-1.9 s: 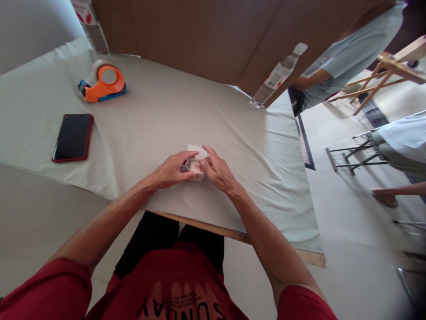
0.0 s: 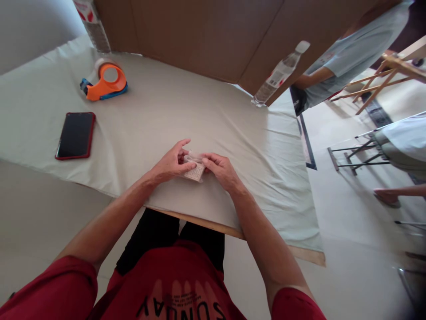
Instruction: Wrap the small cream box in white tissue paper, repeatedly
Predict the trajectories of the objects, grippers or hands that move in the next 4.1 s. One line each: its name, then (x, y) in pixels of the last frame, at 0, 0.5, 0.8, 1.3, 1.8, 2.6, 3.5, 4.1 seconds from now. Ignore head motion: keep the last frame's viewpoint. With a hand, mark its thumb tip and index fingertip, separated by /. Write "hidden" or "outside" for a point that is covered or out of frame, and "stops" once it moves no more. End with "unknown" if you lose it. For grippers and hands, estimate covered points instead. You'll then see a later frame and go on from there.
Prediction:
small cream box: (195, 170) (193, 170) (194, 169) (194, 169) (193, 170) (194, 166) (193, 166) (194, 151)
white tissue paper: (194, 168) (192, 168) (194, 169) (193, 168) (192, 169) (193, 167) (192, 167) (193, 153)
left hand: (196, 165)/(191, 141) (195, 163)/(192, 142) (193, 163)/(191, 142) (194, 164)/(194, 143) (194, 161)/(194, 146) (189, 163)/(191, 145) (182, 157)/(183, 141) (183, 155)/(180, 135)
right hand: (201, 159)/(196, 158) (196, 165)/(193, 161) (199, 161)/(194, 162) (198, 153)/(198, 159) (196, 161)/(191, 162) (199, 171)/(201, 153) (188, 178)/(197, 148) (195, 158)/(202, 137)

